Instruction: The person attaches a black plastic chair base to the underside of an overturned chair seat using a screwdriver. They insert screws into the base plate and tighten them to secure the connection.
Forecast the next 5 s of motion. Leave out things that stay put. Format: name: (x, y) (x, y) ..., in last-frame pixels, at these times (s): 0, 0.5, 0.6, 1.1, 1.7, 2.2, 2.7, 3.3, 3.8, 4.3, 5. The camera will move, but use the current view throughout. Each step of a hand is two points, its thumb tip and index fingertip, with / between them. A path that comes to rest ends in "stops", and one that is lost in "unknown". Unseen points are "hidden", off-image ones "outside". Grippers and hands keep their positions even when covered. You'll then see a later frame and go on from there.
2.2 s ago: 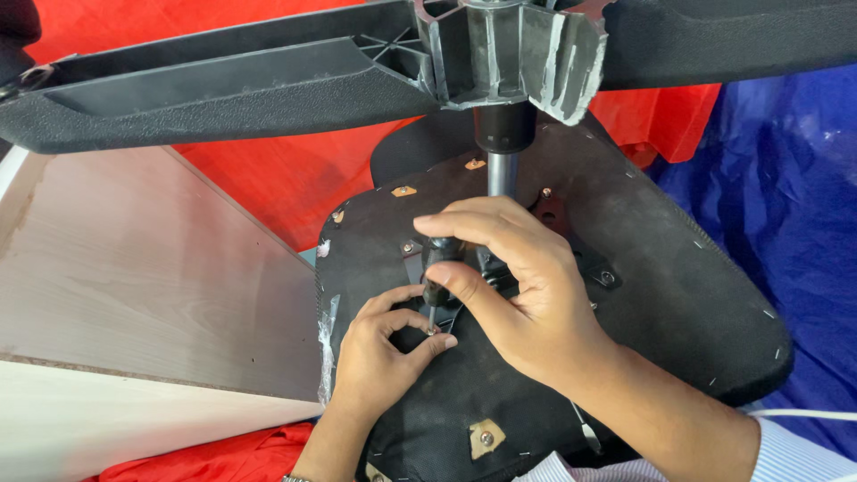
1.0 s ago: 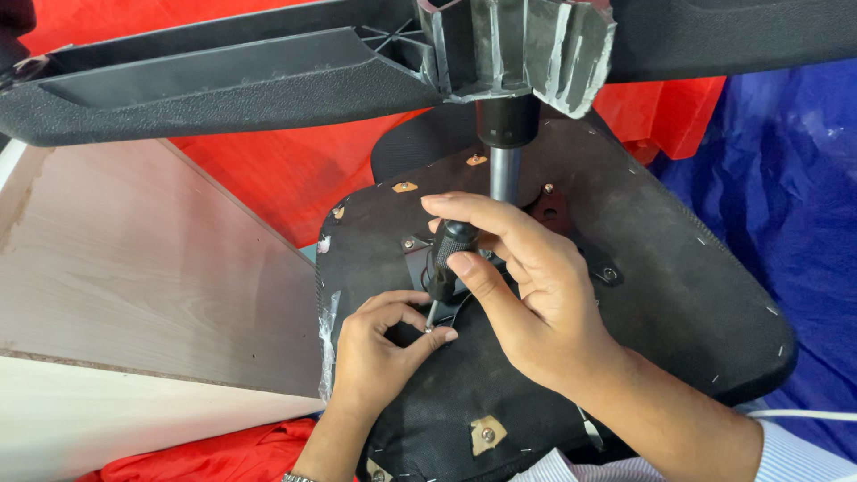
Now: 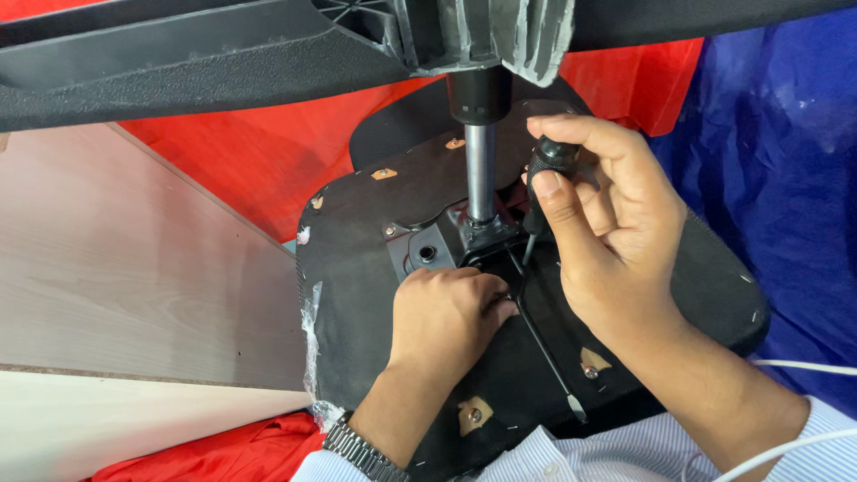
black-handled screwdriver: (542, 194) (554, 196) (558, 191) (507, 183) (382, 171) (380, 171) (364, 178) (359, 163) (354, 181) (358, 183) (366, 174)
silver screw: (462, 289) (501, 295) (492, 293) (453, 294) stops
left hand: (513, 311)/(498, 297) (511, 313)/(495, 287) (490, 292)/(473, 269) (381, 254)/(355, 217) (389, 246)/(362, 211) (390, 245)/(365, 211) (390, 245)/(374, 219) (390, 247)/(379, 225) (390, 249)/(380, 229) (389, 249)/(378, 231) (389, 249)/(371, 226)
right hand: (539, 179)/(550, 140) (555, 170)/(568, 133) (559, 168)/(576, 122) (503, 189)/(542, 129) (369, 177)/(373, 133) (369, 173)/(371, 136) (345, 189)/(348, 153) (352, 169)/(334, 127) (342, 194)/(326, 158) (344, 196)/(332, 158) (367, 174)/(341, 128)

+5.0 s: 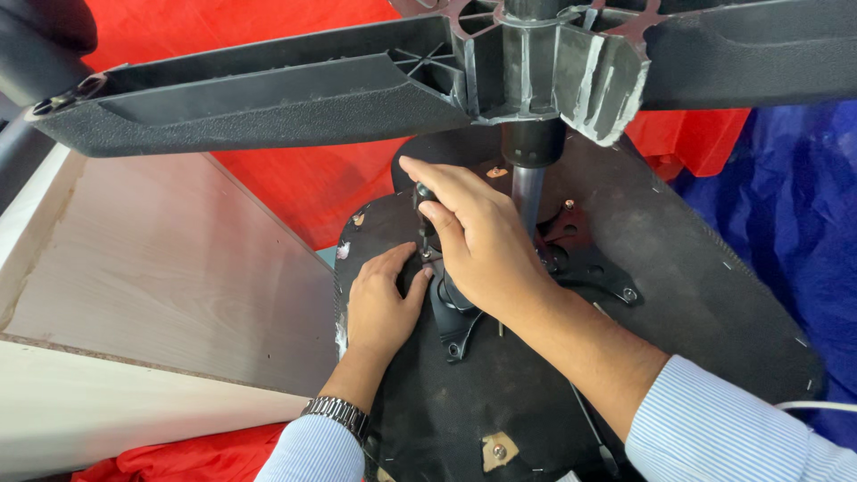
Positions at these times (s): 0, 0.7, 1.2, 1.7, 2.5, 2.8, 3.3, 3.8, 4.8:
black-handled screwdriver: (424, 205) (422, 210) (417, 217) (426, 207) (429, 215) (428, 225) (432, 225) stops
right hand: (425, 205)/(406, 160) (421, 212)/(404, 179) (408, 227)/(395, 193) (416, 216)/(406, 178) (426, 219)/(409, 174) (411, 238)/(401, 201) (435, 226)/(419, 197) (435, 224)/(419, 194) (440, 225)/(426, 198)

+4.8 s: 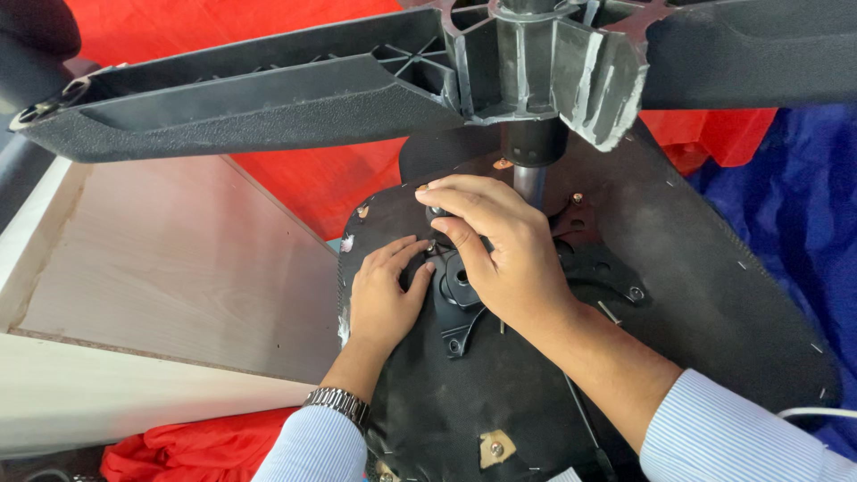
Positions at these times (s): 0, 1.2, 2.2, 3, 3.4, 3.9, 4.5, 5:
black-handled screwdriver: (438, 218) (424, 209) (423, 202) (423, 203) (421, 208) stops
right hand: (442, 218)/(427, 191) (414, 213)/(409, 188) (424, 208)/(407, 172) (415, 211)/(404, 173) (410, 216)/(398, 175) (422, 220)/(409, 186) (413, 221)/(395, 186) (416, 221)/(397, 189)

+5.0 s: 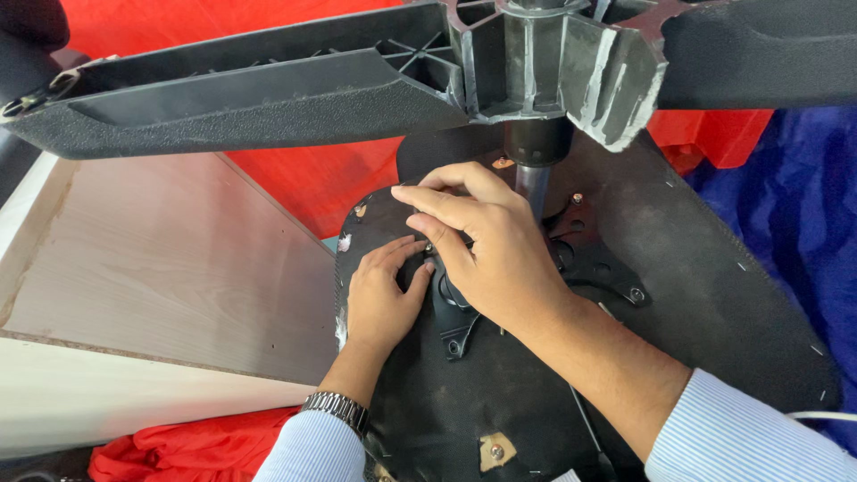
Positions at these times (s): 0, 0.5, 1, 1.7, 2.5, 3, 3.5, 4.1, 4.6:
black-handled screwdriver: (422, 214) (426, 212) (426, 211) (425, 207) (428, 205) (438, 205) (430, 204) (429, 215) (429, 216)
right hand: (416, 221)/(397, 188) (420, 220)/(405, 181) (424, 214)/(405, 180) (432, 210)/(408, 169) (430, 200)/(407, 165) (442, 192)/(423, 148) (432, 204)/(412, 158) (414, 226)/(403, 182) (417, 219)/(399, 184)

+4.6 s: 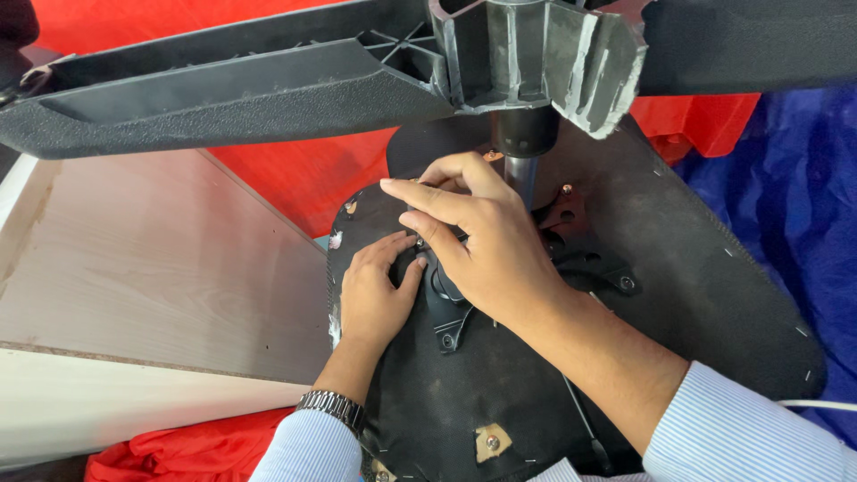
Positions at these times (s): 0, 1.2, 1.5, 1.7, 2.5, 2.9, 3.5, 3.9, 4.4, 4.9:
black-handled screwdriver: (416, 212) (419, 213) (421, 215) (423, 215) (414, 202) hidden hidden hidden (415, 195) (421, 190)
silver screw: (419, 242) (415, 243) (414, 239) (413, 236) (418, 231) hidden hidden hidden hidden (428, 221)
right hand: (404, 215)/(385, 180) (422, 213)/(392, 171) (409, 236)/(386, 206) (427, 209)/(404, 170) (417, 209)/(391, 170) (403, 223)/(386, 173) (411, 208)/(391, 160) (406, 217)/(388, 173) (416, 201)/(390, 158) (425, 197)/(399, 150)

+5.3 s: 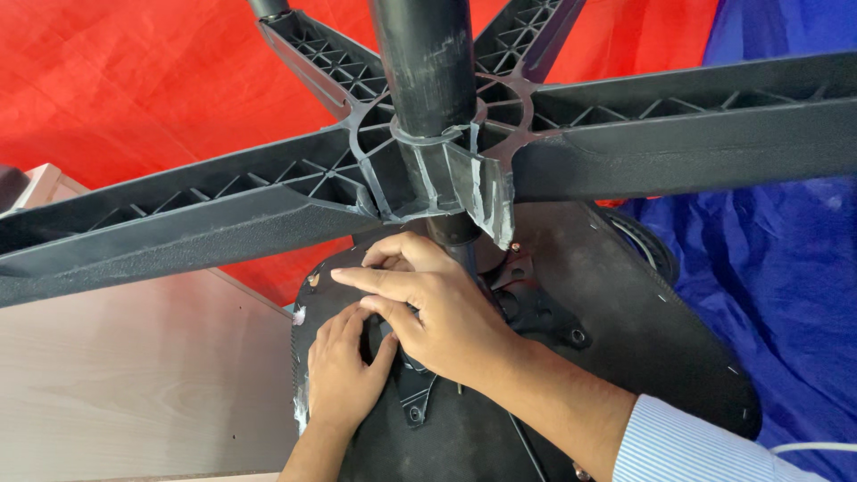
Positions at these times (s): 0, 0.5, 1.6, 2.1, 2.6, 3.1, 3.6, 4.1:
right hand: (368, 302)/(338, 270) (371, 294)/(347, 258) (377, 298)/(345, 261) (384, 301)/(355, 267) (380, 298)/(357, 266) (373, 301)/(342, 272) (383, 294)/(353, 257) (377, 297)/(345, 270)

